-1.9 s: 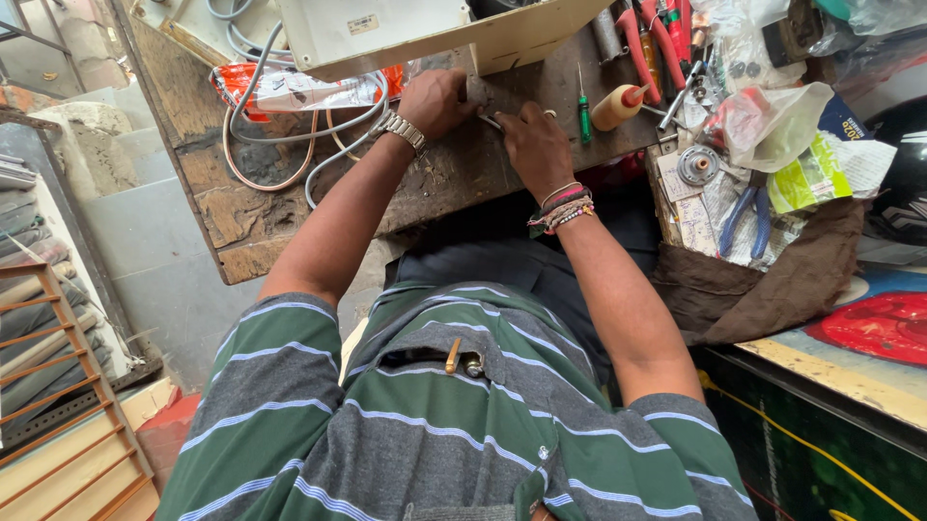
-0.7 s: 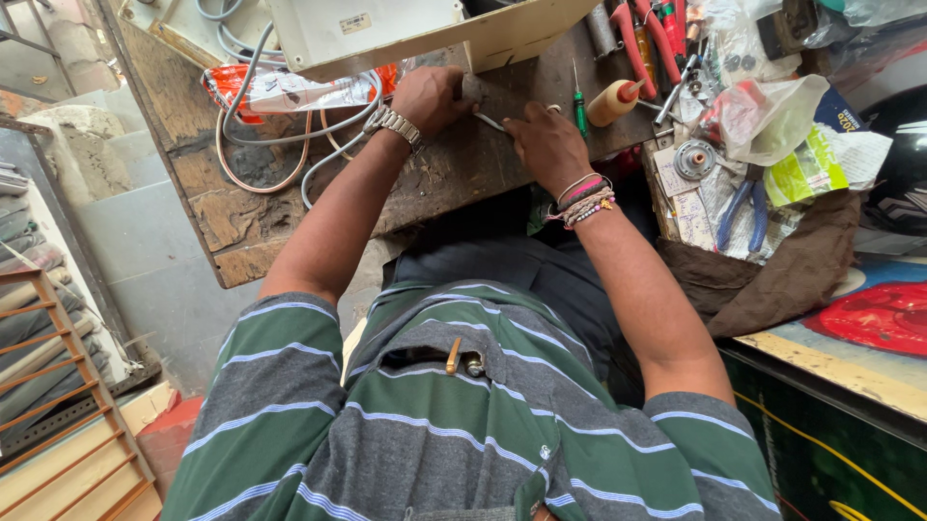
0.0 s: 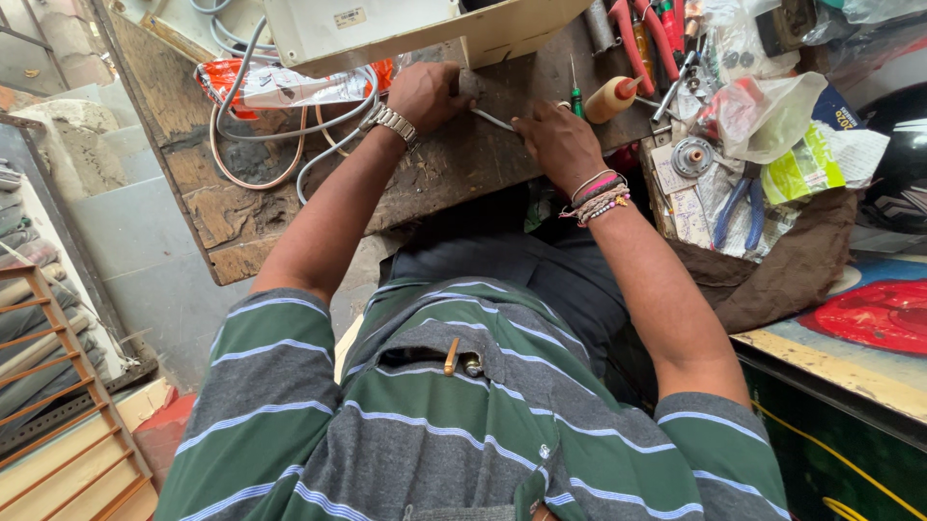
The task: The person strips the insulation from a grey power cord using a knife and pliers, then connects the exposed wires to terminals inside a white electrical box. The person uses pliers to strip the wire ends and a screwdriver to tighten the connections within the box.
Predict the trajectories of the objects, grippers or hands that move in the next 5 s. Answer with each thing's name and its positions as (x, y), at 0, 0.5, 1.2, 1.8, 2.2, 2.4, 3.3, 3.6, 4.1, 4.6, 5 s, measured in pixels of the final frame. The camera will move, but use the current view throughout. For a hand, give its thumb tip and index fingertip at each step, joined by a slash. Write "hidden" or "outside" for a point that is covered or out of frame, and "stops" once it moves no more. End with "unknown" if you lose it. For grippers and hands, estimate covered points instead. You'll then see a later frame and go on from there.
grey power cord: (323, 155) (323, 154) (322, 155) (321, 156) (322, 155) (327, 209) (330, 216) (328, 215) (326, 217) (329, 212) (343, 231)
pink-handled knife: (495, 103) hidden hidden hidden hidden hidden hidden hidden (546, 148) (551, 98) (551, 98)
left hand: (473, 100)/(451, 91) (497, 119)/(469, 94) (495, 119)/(463, 96) (494, 120)/(462, 96) (494, 121)/(463, 100) (502, 123)/(485, 93) (513, 137)/(493, 98) (512, 137)/(495, 97) (505, 136)/(488, 100) (490, 128)/(490, 120) (528, 174)/(526, 162)
right hand: (525, 137)/(514, 126) (521, 135)/(517, 131) (529, 141)/(520, 133) (537, 147)/(525, 135) (533, 144)/(531, 139) (536, 144)/(530, 137) (536, 148)/(530, 143) (543, 153)/(533, 144) (558, 158)/(551, 144) (564, 131)/(582, 101) (559, 151)/(579, 124)

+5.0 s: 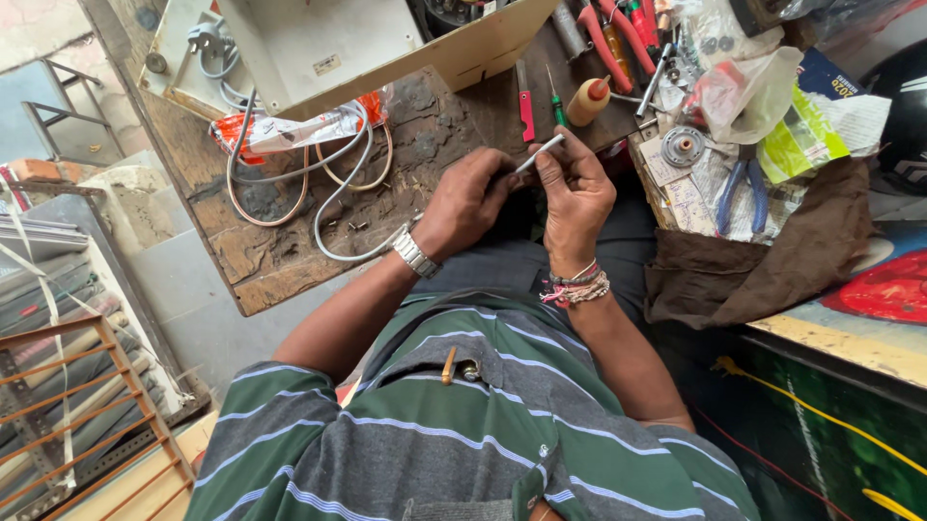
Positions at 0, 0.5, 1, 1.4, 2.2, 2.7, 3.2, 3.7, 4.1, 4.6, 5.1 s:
grey power cord: (342, 258) (343, 269) (330, 266) (338, 265) (358, 255) (372, 247) (372, 250) (372, 255) (364, 245) (400, 168) (393, 207)
left hand: (514, 182)/(510, 171) (511, 199)/(502, 191) (506, 187)/(507, 184) (506, 178)/(510, 185) (526, 184)/(511, 163) (516, 173)/(519, 170) (514, 176)/(516, 174) (536, 215)/(512, 218) (499, 216)/(486, 227) (451, 187)/(455, 215) (518, 196)/(515, 160)
right hand: (542, 156)/(559, 127) (532, 168)/(537, 154) (511, 183)/(514, 166) (517, 187)/(518, 176) (559, 164)/(550, 159) (535, 175)/(523, 171) (538, 172)/(532, 167) (573, 158)/(554, 161) (596, 148)/(575, 150) (712, 123)/(697, 134) (662, 125)/(638, 128)

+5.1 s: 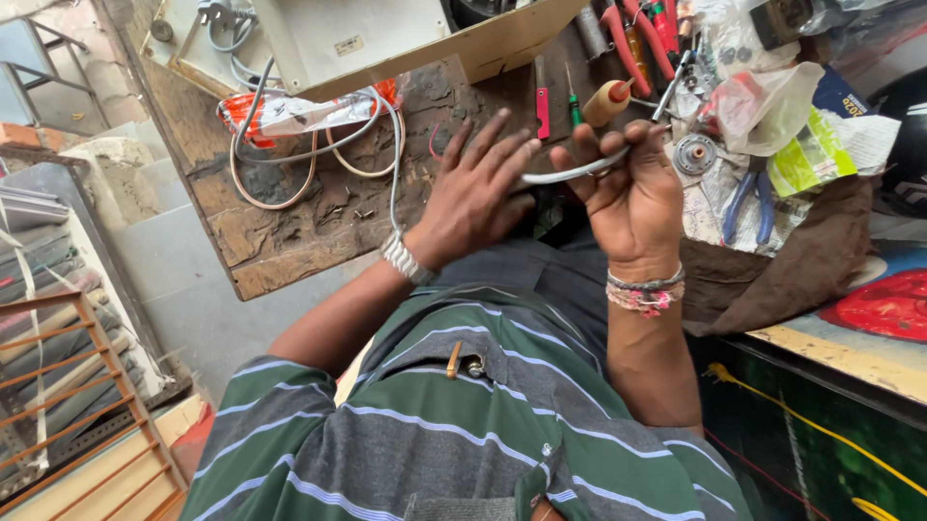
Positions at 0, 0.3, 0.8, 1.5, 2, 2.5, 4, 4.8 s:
grey power cord: (394, 203) (364, 199) (369, 206) (372, 206) (387, 199) (379, 215) (328, 224) (335, 215)
red-handled pliers: (630, 35) (630, 35) (619, 34) (651, 151) (487, 226) (506, 214) (455, 161) (455, 161)
grey insulation offcut: hidden hidden hidden hidden hidden hidden (495, 141) (635, 274)
left hand: (520, 197)/(518, 160) (478, 160)/(466, 151) (471, 173)/(457, 178) (461, 149)/(459, 168) (461, 141)/(463, 157) (474, 160)/(477, 172) (445, 178)/(429, 176) (443, 180)/(432, 174)
right hand: (665, 131)/(641, 133) (687, 52)/(696, 40) (632, 82)/(649, 60) (642, 229)/(625, 168) (516, 261)/(524, 260) (511, 243)/(506, 225) (523, 181)/(524, 162) (630, 261)/(634, 249)

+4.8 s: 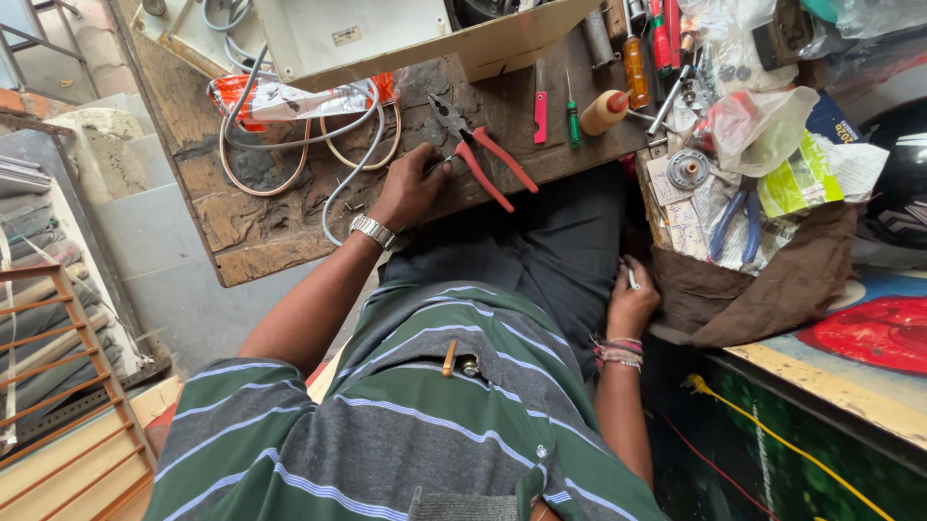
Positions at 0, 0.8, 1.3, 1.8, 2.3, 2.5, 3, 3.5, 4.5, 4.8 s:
grey power cord: (333, 195) (376, 196) (524, 165) (525, 255) (524, 198) (501, 198) (463, 175) (510, 245) (514, 241) (517, 239)
white electrical box: (432, 30) (432, 30) (432, 30) (432, 30) (432, 30) (432, 30) (432, 30) (451, 13) outside outside
left hand: (447, 167)/(435, 160) (492, 255)/(499, 240) (433, 194)/(436, 191) (518, 198)/(496, 187) (510, 253)/(500, 239) (518, 267)/(512, 256) (513, 247)/(509, 241) (465, 26)/(431, 27) outside outside
right hand: (626, 262)/(631, 250) (557, 287)/(569, 240) (626, 218)/(600, 197) (549, 246)/(487, 258) (576, 210)/(604, 183) (526, 275)/(560, 209) (538, 264)/(538, 231) (645, 155)/(636, 139) (585, 15)/(591, 1) (590, 8)/outside

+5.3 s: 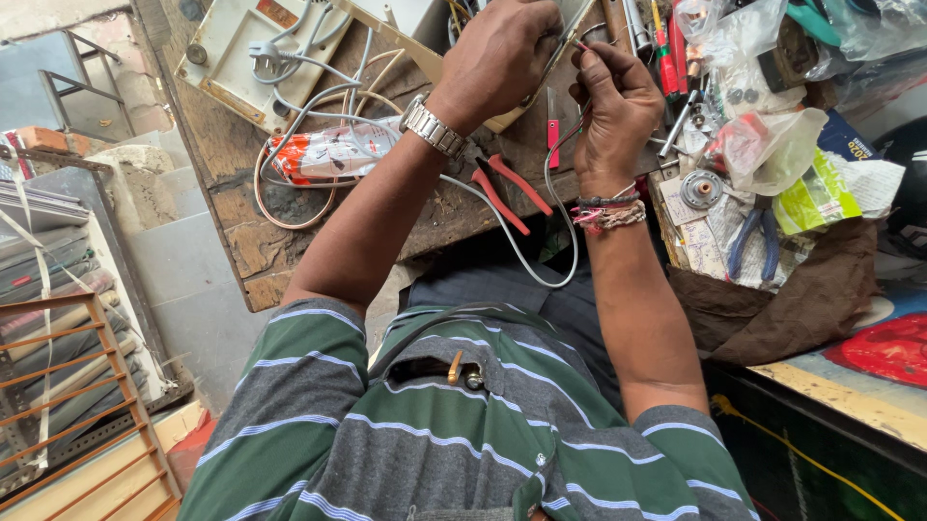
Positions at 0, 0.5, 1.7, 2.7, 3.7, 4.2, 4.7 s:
grey power cord: (524, 265) (524, 267) (524, 267) (467, 194) (521, 238) (516, 218) (554, 191)
red-handled pliers: (488, 169) (488, 169) (488, 169) (471, 165) (682, 124) (651, 96) (651, 96)
white electrical box: (452, 36) (451, 40) (446, 41) (442, 49) (457, 36) (458, 43) (473, 46)
left hand: (555, 40)/(544, 33) (548, 42)/(554, 15) (548, 47)/(558, 27) (533, 29)/(521, 28) (531, 24)/(523, 23) (514, 3)/(515, 15) (496, 1)/outside
right hand: (590, 57)/(597, 48) (585, 53)/(590, 46) (580, 39)/(584, 33) (494, 218)/(501, 194) (682, 179)/(692, 183) (568, 156)/(592, 127) (598, 79)/(601, 71)

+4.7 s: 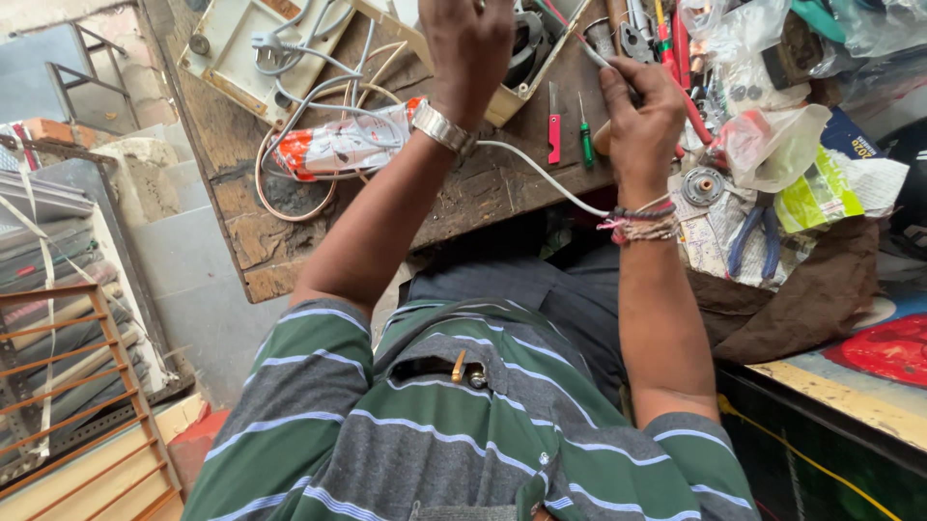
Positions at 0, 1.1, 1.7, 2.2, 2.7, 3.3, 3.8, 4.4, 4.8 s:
grey power cord: (558, 185) (542, 174) (543, 179) (539, 176) (542, 166) (550, 177) (544, 174) (544, 188) (552, 174)
white electrical box: (478, 36) (455, 32) (450, 32) (448, 28) (450, 30) (452, 30) (449, 30) (445, 22) (454, 13)
left hand: outside (546, 2)/outside (552, 27)/(553, 23) (550, 26)/(549, 15) (559, 22)/(558, 15) (551, 31)/outside (548, 33)/(574, 6) (552, 25)/outside (553, 27)/outside
right hand: (604, 71)/(607, 63) (571, 45)/(582, 38) (571, 38)/(574, 31) (566, 44)/(577, 40) (576, 36)/(585, 30) (599, 48)/(606, 45) (577, 43)/(585, 34) (600, 81)/(605, 67) (590, 68)/(597, 50)

